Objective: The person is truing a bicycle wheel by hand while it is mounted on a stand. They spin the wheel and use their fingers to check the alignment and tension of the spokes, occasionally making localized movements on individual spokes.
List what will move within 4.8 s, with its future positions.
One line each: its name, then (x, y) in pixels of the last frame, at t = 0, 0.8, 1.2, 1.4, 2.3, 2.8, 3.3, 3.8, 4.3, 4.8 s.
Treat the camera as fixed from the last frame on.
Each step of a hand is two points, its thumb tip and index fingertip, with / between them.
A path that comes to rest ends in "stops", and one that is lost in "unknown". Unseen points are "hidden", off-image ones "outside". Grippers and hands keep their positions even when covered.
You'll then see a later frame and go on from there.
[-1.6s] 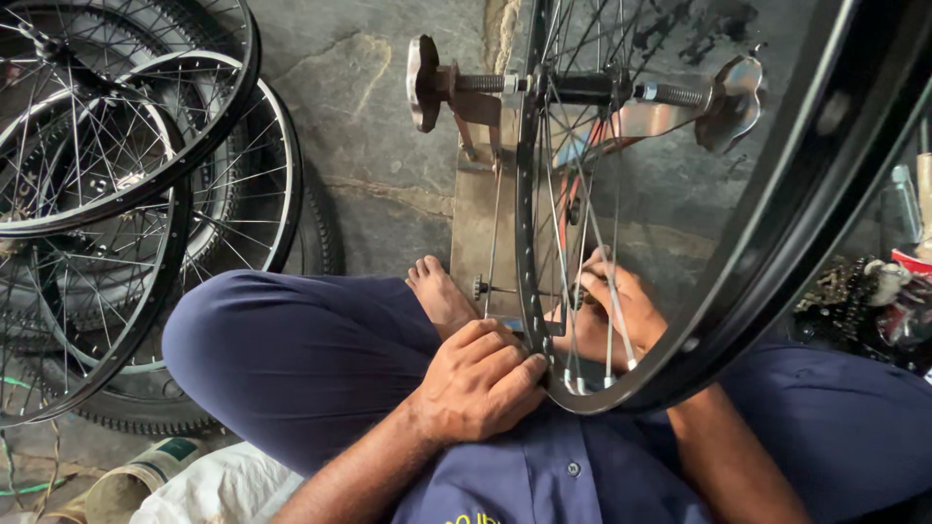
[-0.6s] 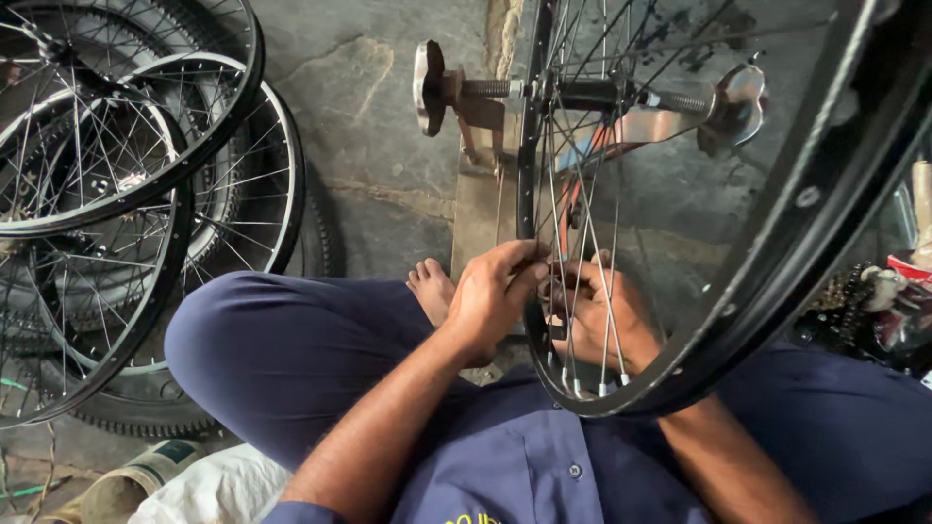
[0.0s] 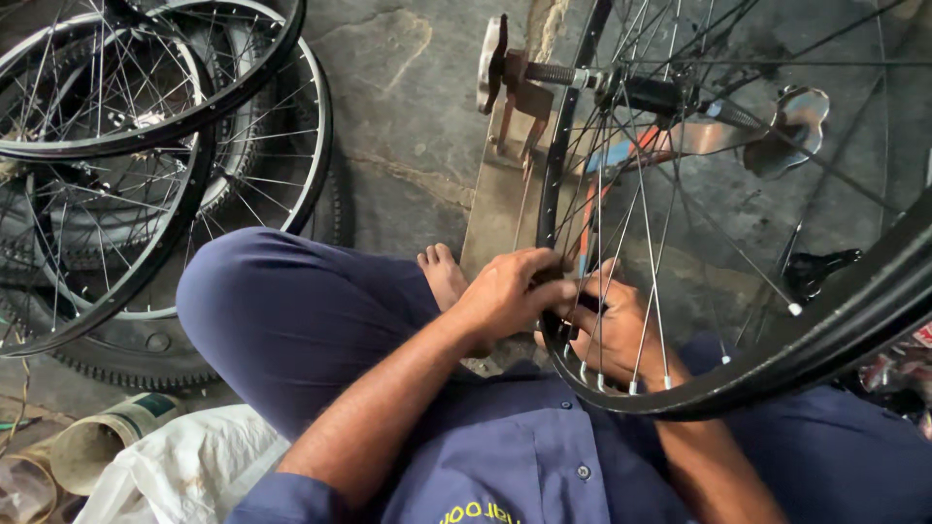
small round metal spoke wrench: (571, 291) (571, 280) (568, 282) (576, 281) (563, 310) (578, 274) (573, 292) (574, 283) (582, 286) (567, 281)
left hand: (564, 286)/(563, 264) (566, 249)/(549, 215) (563, 270)/(563, 249) (560, 270)/(563, 249) (557, 308)/(546, 272) (571, 270)/(546, 203) (577, 281)/(554, 212) (574, 282)/(553, 213) (566, 263)/(559, 225) (557, 269)/(561, 248)
right hand: (547, 324)/(553, 303) (574, 279)/(569, 272) (566, 307)/(568, 280) (561, 326)/(558, 294) (568, 329)/(564, 307) (574, 302)/(566, 271) (542, 339)/(548, 296) (531, 337)/(554, 308) (581, 292)/(580, 274) (560, 293)/(558, 275)

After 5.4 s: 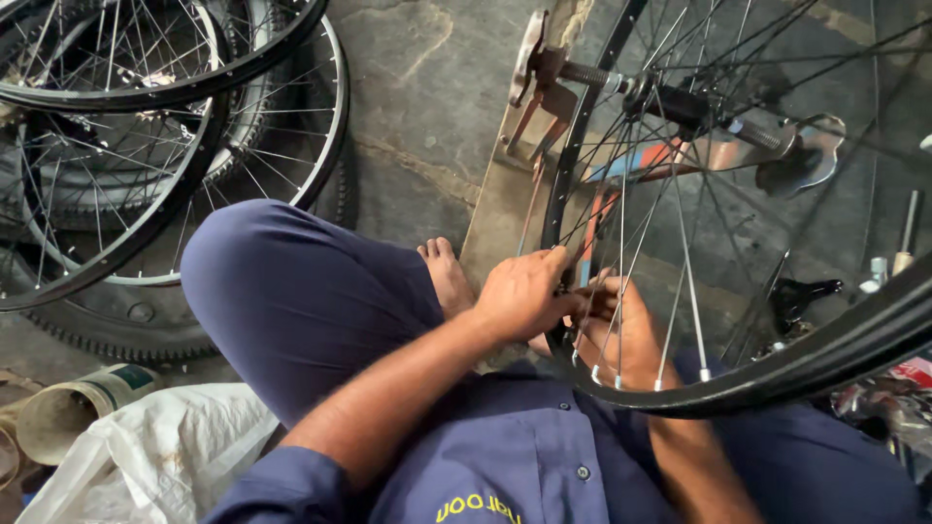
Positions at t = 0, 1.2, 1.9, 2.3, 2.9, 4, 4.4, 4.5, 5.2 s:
black spoked bicycle wheel: (714, 153) (720, 172) (713, 185) (711, 186) (724, 185) (723, 166) (728, 163) (716, 159) (718, 158)
small round metal spoke wrench: (585, 297) (557, 295) (618, 272) (625, 281) (620, 279) (584, 298) (582, 316) (582, 317) (588, 332)
left hand: (584, 305)/(567, 276) (586, 270)/(571, 264) (533, 354)/(546, 323) (548, 369)/(561, 333) (569, 401)/(586, 365) (586, 272)/(587, 260) (576, 311)/(571, 284) (575, 310)/(569, 283) (598, 297)/(572, 275)
right hand: (578, 316)/(587, 286) (560, 304)/(569, 287) (623, 277)/(629, 265) (627, 286)/(619, 269) (616, 282)/(612, 257) (581, 307)/(579, 290) (581, 344)/(583, 317) (571, 351)/(579, 329) (571, 354)/(574, 332)

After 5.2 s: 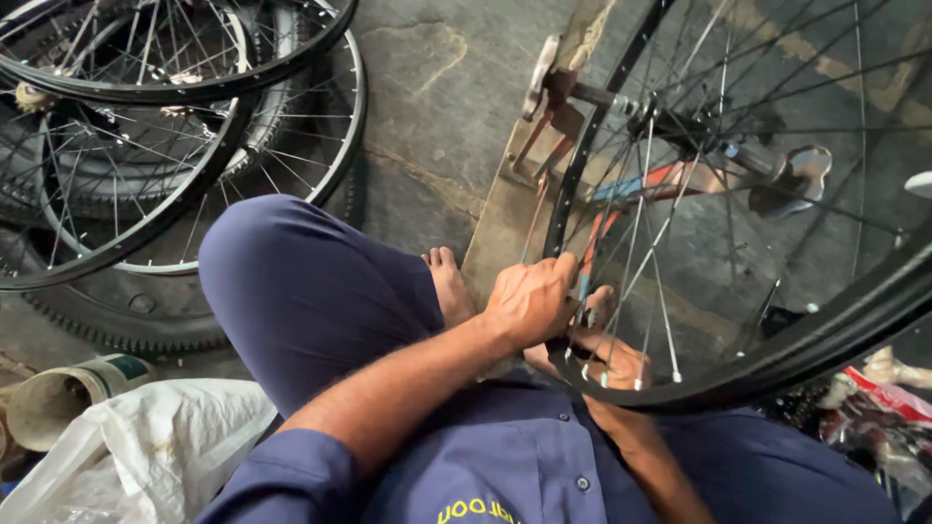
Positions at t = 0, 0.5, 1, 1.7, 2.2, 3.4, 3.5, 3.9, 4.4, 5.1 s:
black spoked bicycle wheel: (714, 167) (707, 174) (710, 175) (720, 173) (735, 182) (709, 201) (707, 202) (710, 201) (706, 203) (699, 203)
small round metal spoke wrench: (582, 334) (586, 346) (563, 306) (582, 326) (600, 345) (618, 288) (618, 286) (618, 286) (620, 288) hidden
left hand: (593, 301)/(568, 279) (585, 377)/(604, 358) (567, 320)/(565, 287) (592, 324)/(567, 286) (596, 360)/(619, 330) (535, 368)/(549, 334) (537, 374)/(551, 338) (539, 374)/(555, 336) (534, 364)/(550, 331) (521, 276)/(517, 254)
right hand: (565, 357)/(568, 335) (596, 421)/(605, 402) (594, 411)/(607, 385) (568, 380)/(580, 359) (612, 418)/(629, 391) (609, 294)/(611, 271) (609, 294)/(612, 272) (609, 295)/(611, 273) (613, 292)/(617, 271) (570, 303)/(572, 288)

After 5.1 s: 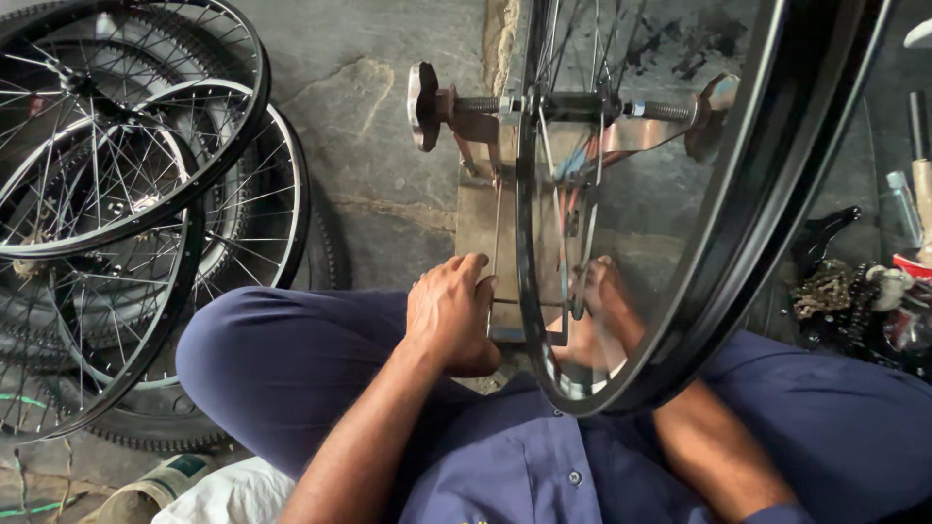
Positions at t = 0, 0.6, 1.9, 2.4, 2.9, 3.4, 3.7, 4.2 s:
black spoked bicycle wheel: (641, 160) (640, 164) (638, 159) (638, 159) (635, 157) (637, 160) (638, 161) (548, 147)
left hand: (492, 288)/(483, 267) (533, 385)/(534, 349) (532, 376)/(527, 340) (539, 390)/(536, 347) (548, 400)/(536, 354) (592, 438)/(566, 385) (609, 425)/(582, 387) (461, 305)/(456, 285)
right hand: (566, 290)/(565, 274) (556, 290)/(555, 276) (555, 291)/(554, 285) (556, 295)/(556, 291) (558, 295)/(557, 294) (555, 282)/(554, 284) (552, 286)/(552, 291) (551, 291)/(556, 299)

